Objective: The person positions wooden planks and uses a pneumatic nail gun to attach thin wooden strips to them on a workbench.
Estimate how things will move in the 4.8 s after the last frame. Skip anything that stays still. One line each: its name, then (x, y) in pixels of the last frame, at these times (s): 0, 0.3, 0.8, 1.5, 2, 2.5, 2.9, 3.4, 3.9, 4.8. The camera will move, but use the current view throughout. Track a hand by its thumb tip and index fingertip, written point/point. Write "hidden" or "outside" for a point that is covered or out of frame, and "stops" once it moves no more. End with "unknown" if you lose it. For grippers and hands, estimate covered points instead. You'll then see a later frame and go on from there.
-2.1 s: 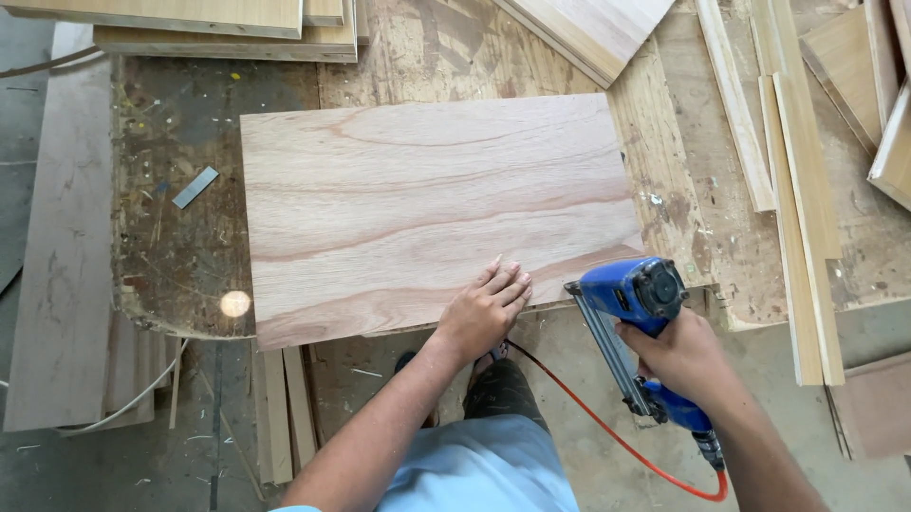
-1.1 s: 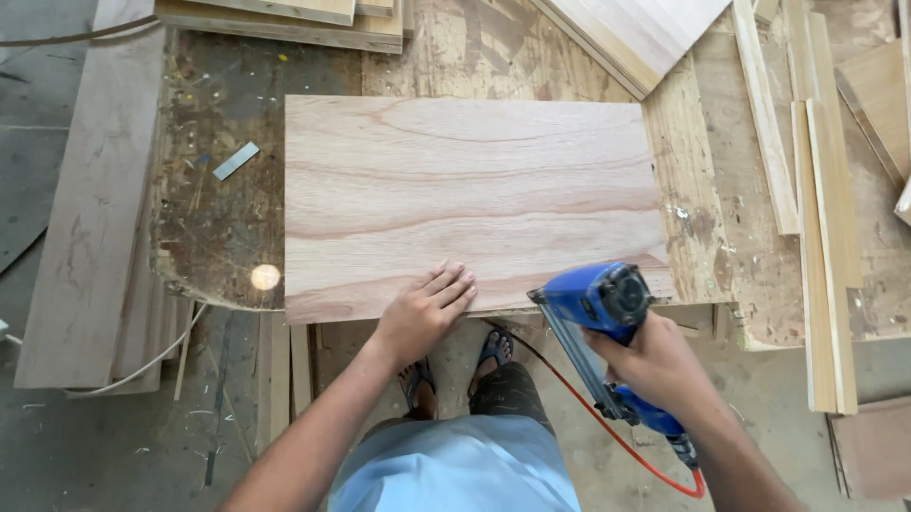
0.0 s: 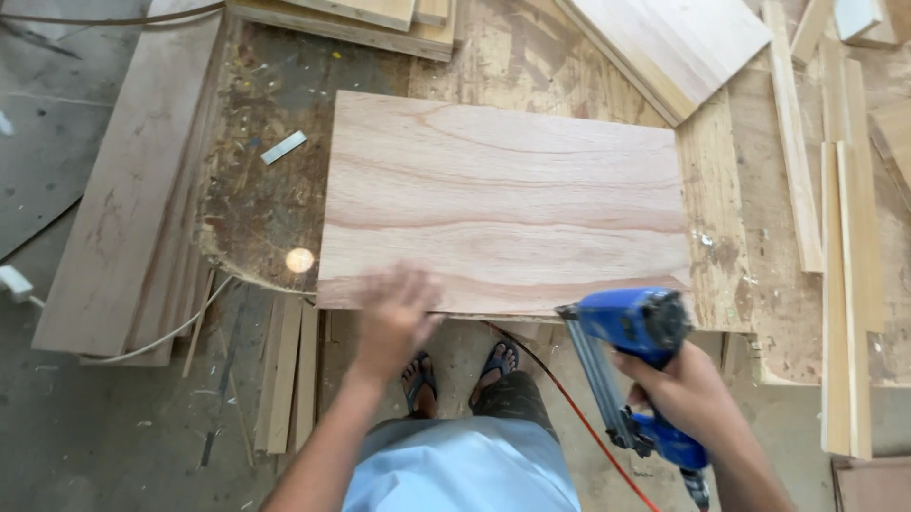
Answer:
blue pneumatic nail gun: (636, 358) (665, 358) (618, 349) (608, 351) (604, 356) (593, 364) (583, 364) (562, 342) (565, 351) (561, 330)
pinkish plywood panel with wavy grain: (505, 210) (508, 208) (505, 203) (508, 218) (502, 218) (501, 220) (502, 224) (508, 222) (512, 219) (557, 207)
left hand: (437, 309)/(433, 283) (349, 309)/(314, 283) (343, 308)/(322, 272) (362, 345)/(344, 303) (357, 346)/(345, 303) (356, 348)/(343, 307) (356, 350)/(336, 298) (356, 340)/(346, 295) (358, 339)/(349, 296) (412, 313)/(401, 275)
right hand: (616, 363)/(623, 364) (641, 350)/(642, 354) (593, 344)/(593, 345) (584, 345)/(591, 354) (579, 351)/(588, 361) (569, 362)/(584, 379) (559, 365)/(570, 370) (548, 345)/(560, 354) (552, 360)/(562, 357) (540, 333)/(553, 337)

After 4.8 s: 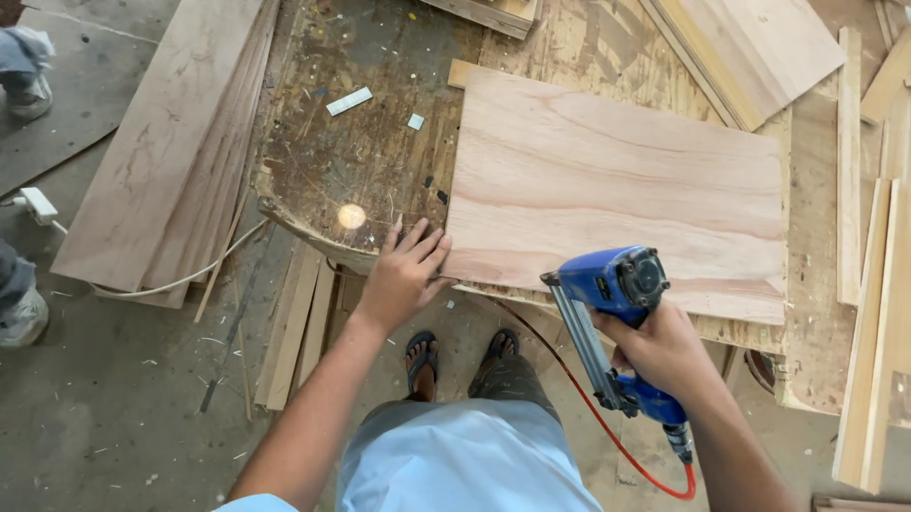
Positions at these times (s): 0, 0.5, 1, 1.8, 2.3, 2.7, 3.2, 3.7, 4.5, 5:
blue pneumatic nail gun: (615, 320) (608, 311) (620, 330) (561, 293) (575, 314) (537, 283) (534, 296) (537, 301) (514, 301) (515, 290)
left hand: (455, 285)/(450, 245) (457, 281)/(452, 243) (453, 281)/(452, 243) (450, 256)/(426, 209) (448, 255)/(451, 222) (439, 223)/(451, 230) (422, 225)/(452, 224) stops
right hand: (594, 319)/(604, 326) (593, 320)/(600, 332) (601, 331)/(614, 353) (554, 301)/(553, 305) (564, 319)/(563, 320) (526, 295)/(527, 298) (524, 303)/(527, 323) (518, 304)/(528, 335) (501, 305)/(511, 333) (499, 297)/(513, 326)

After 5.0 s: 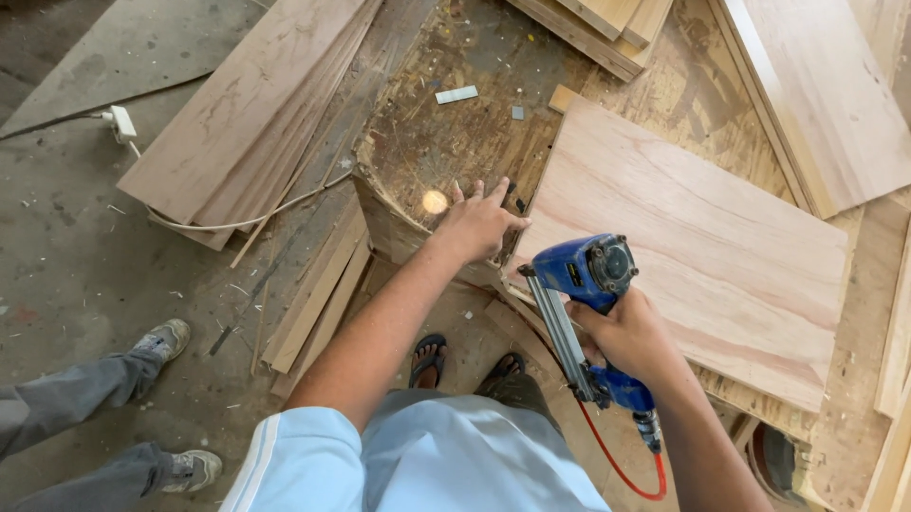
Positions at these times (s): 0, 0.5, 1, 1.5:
blue pneumatic nail gun: (587, 306) (581, 314) (866, 453) (900, 432)
left hand: (492, 230)/(525, 231) (493, 231)/(525, 231) (542, 264)/(517, 230) (519, 282)/(491, 272)
right hand: (569, 309)/(577, 339) (562, 319)/(570, 347) (861, 437)/(848, 448) (856, 413)/outside

